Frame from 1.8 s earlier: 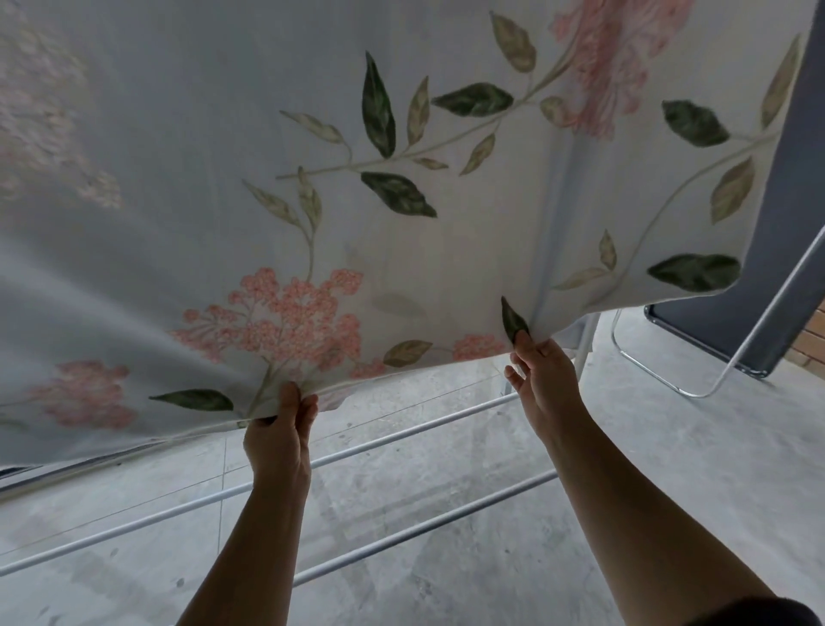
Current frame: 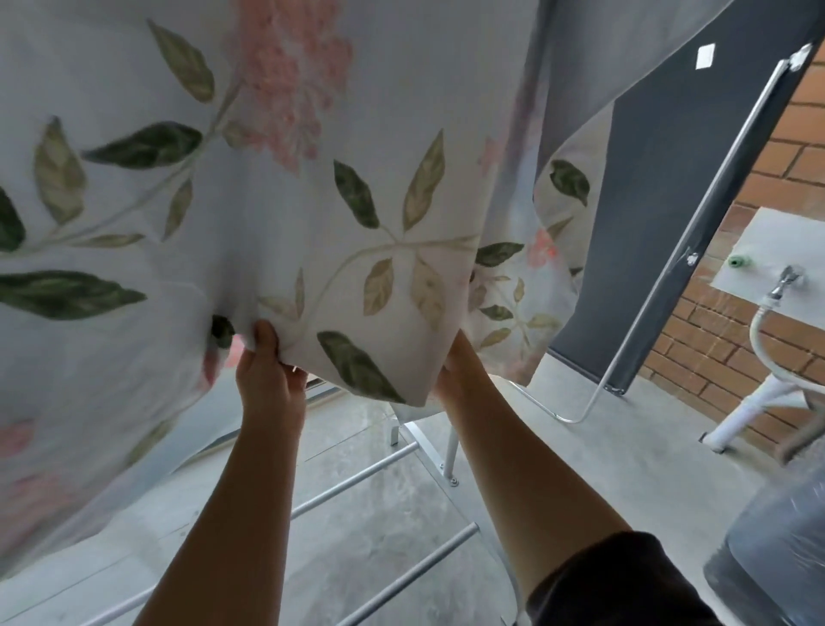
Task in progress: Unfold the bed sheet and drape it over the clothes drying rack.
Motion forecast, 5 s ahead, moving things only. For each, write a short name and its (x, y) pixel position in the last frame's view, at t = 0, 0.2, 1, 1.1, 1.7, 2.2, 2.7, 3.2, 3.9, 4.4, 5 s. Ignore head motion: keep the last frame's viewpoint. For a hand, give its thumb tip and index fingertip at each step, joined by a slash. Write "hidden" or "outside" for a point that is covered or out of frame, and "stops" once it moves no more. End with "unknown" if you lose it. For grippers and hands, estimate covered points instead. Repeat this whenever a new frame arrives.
floral bed sheet: hidden (259, 193) (302, 204) (302, 204) (306, 220) (283, 235) (246, 204) (246, 204) (246, 204) (246, 204) outside

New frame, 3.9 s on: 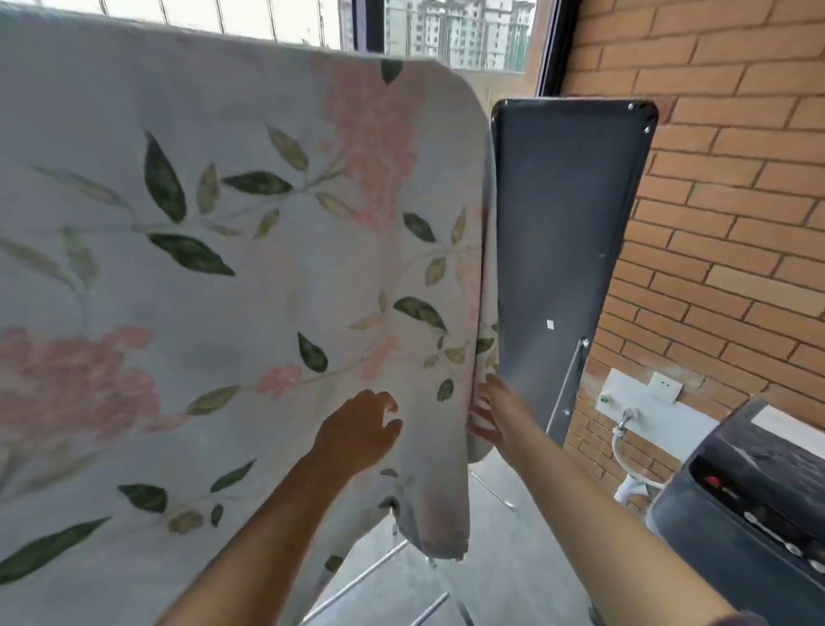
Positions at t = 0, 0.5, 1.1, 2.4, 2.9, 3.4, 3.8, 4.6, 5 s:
floral bed sheet: (232, 297) (232, 297) (351, 264) (380, 254) (400, 249) (434, 244) (461, 243) (475, 241) (472, 234)
left hand: (399, 410)/(396, 400) (447, 170)/(458, 155) (464, 70)/(439, 79) (473, 64)/(446, 80) (470, 70)/(437, 82) (468, 70)/(437, 80) (476, 71)/(442, 82) (490, 46)/(445, 68) (525, 94)/(494, 104)
right hand: (477, 384)/(478, 374) (521, 248)/(505, 241) (506, 187)/(487, 202) (551, 107)/(560, 114) (615, 123)/(601, 126) (642, 156)/(661, 138) (701, 148)/(684, 155) (701, 108)/(711, 133) (699, 95)/(707, 122)

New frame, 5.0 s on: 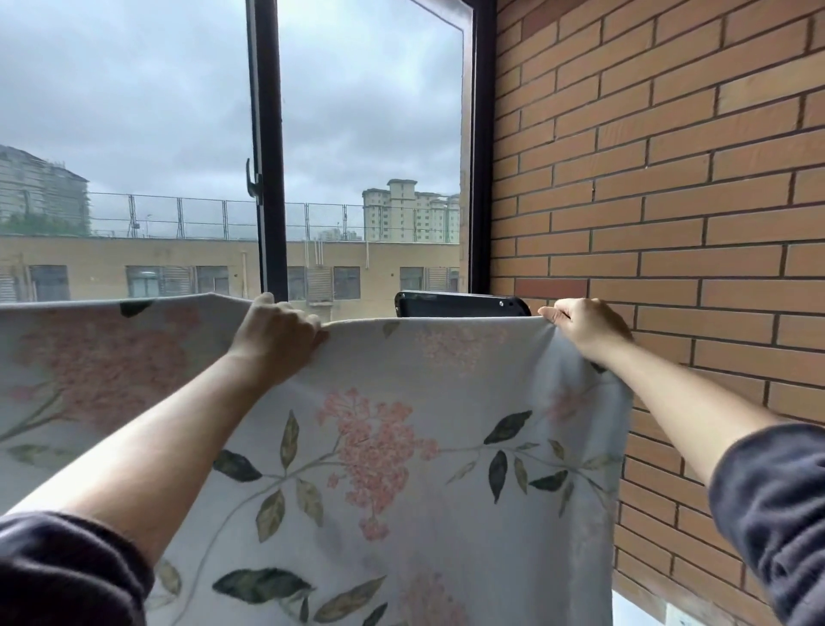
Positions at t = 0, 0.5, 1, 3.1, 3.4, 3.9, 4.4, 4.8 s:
floral bed sheet: (322, 458) (342, 466) (273, 429) (316, 484) (173, 485) (108, 551) (23, 622) (23, 622)
left hand: (331, 320)/(309, 327) (329, 334)/(337, 337) (435, 414)/(442, 417) (315, 393)/(315, 354) (325, 520)/(335, 470) outside outside unknown
right hand: (541, 307)/(561, 331) (562, 447)/(565, 448) (557, 460)/(541, 451) (528, 397)/(524, 394) (461, 513)/(453, 494) outside/(401, 618) outside unknown

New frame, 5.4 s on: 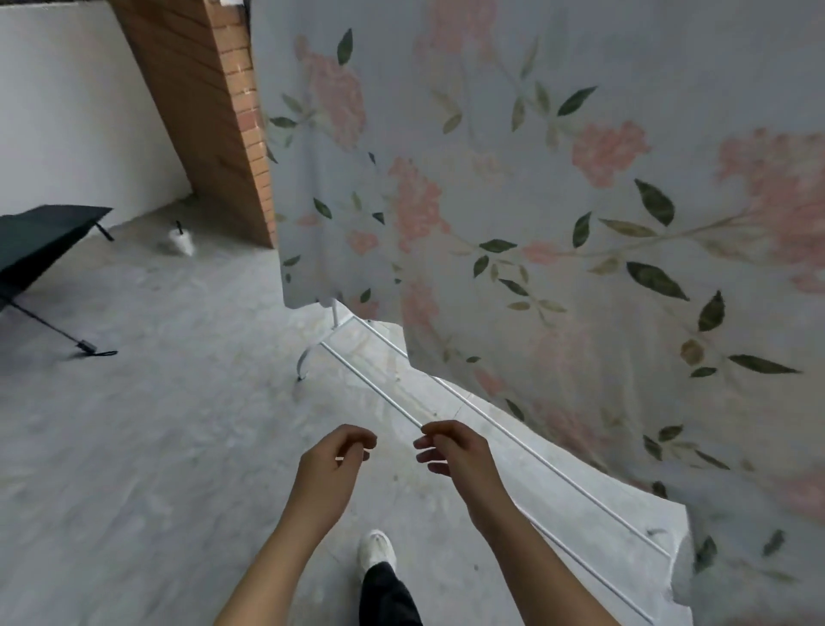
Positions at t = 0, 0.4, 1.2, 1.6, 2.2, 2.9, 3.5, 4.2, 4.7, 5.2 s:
floral bed sheet: (567, 245) (567, 245) (567, 245) (567, 245) (342, 28) outside outside outside (228, 12) outside
left hand: (355, 445)/(377, 445) (256, 333)/(275, 327) (160, 164)/(171, 159) (209, 98)/(217, 94) (266, 75)/(261, 75) (227, 91)/(223, 100) outside/(235, 8) outside outside (241, 110)/(239, 115)
right hand: (439, 441)/(420, 434) (331, 323)/(313, 317) (238, 160)/(223, 152) (255, 69)/(238, 60) (253, 74)/(239, 63) (241, 45)/(235, 46) (255, 56)/(247, 47) outside outside (250, 41)/(243, 40)

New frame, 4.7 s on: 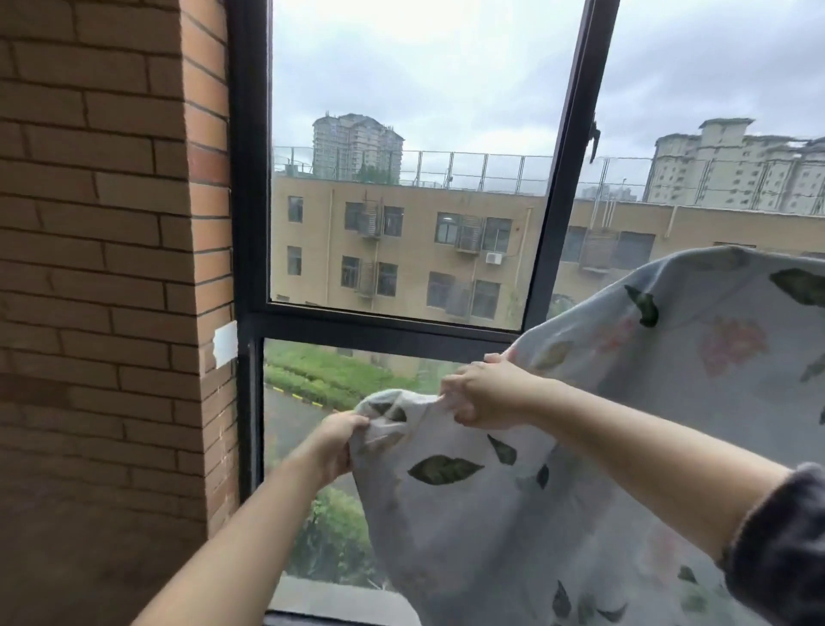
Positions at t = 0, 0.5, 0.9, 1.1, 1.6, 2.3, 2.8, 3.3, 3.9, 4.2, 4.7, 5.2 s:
floral bed sheet: (606, 490) (693, 447) (680, 444) (613, 512) (496, 398) (482, 368) (433, 341) (434, 349) (425, 356) (432, 345) (478, 363) (592, 345)
left hand: (365, 426)/(382, 421) (464, 577)/(466, 590) (440, 484)/(481, 518) (398, 416)/(415, 413) (313, 210)/(332, 214) (277, 153)/(339, 203) (239, 152)/(311, 211) (210, 155)/(332, 211) (264, 186)/(345, 244) (310, 187)/(327, 190) (330, 216)/(346, 222) (464, 207)/(445, 266)
right hand: (454, 406)/(444, 394) (524, 483)/(529, 490) (505, 454)/(508, 460) (473, 400)/(472, 401) (446, 251)/(445, 234) (390, 180)/(388, 189) (319, 172)/(319, 197) (281, 217)/(313, 227) (300, 176)/(290, 193) (361, 168)/(362, 187) (396, 234)/(389, 206) (411, 320)/(395, 292)

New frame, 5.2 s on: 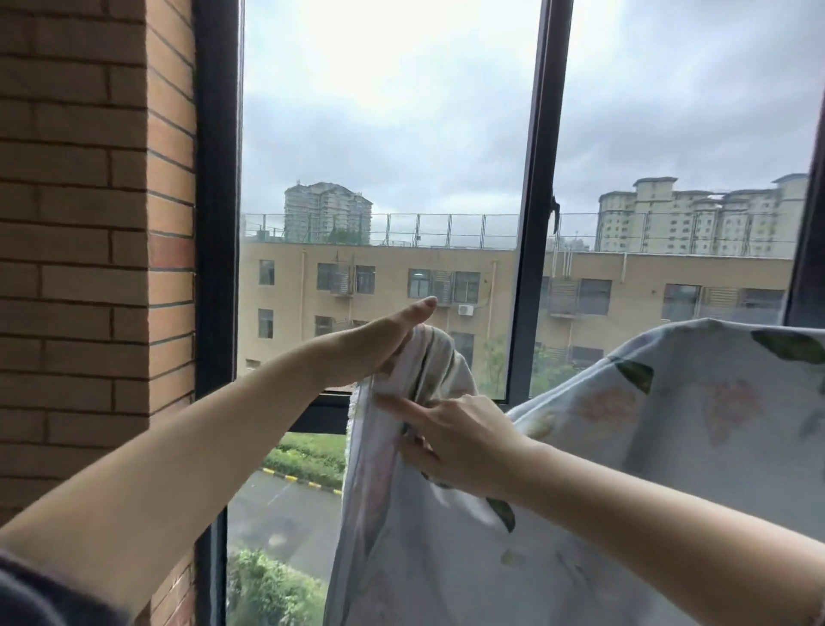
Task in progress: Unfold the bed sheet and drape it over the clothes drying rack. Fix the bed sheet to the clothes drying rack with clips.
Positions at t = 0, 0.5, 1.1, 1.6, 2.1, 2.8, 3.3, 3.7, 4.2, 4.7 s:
floral bed sheet: (593, 439) (705, 561) (772, 559) (787, 541) outside outside outside (815, 580) stops
pair of light blue clips: hidden hidden hidden (645, 541) (645, 541) (645, 545) (629, 545) (581, 558) (570, 565) (557, 565)
left hand: (445, 302)/(428, 357) (535, 441)/(533, 428) (560, 488)/(567, 451) (542, 441)/(560, 404) (622, 522)/(597, 508) (637, 605)/(576, 544) (546, 559)/(540, 535) (514, 568)/(500, 543) (504, 569)/(489, 546) (500, 569)/(483, 547)
right hand: (396, 429)/(375, 395) (579, 461)/(593, 438) (609, 448)/(628, 443) (730, 407)/(689, 404) (746, 430)/(707, 410) (678, 472)/(658, 441) (670, 483)/(657, 448) (655, 601)/(627, 556) outside outside

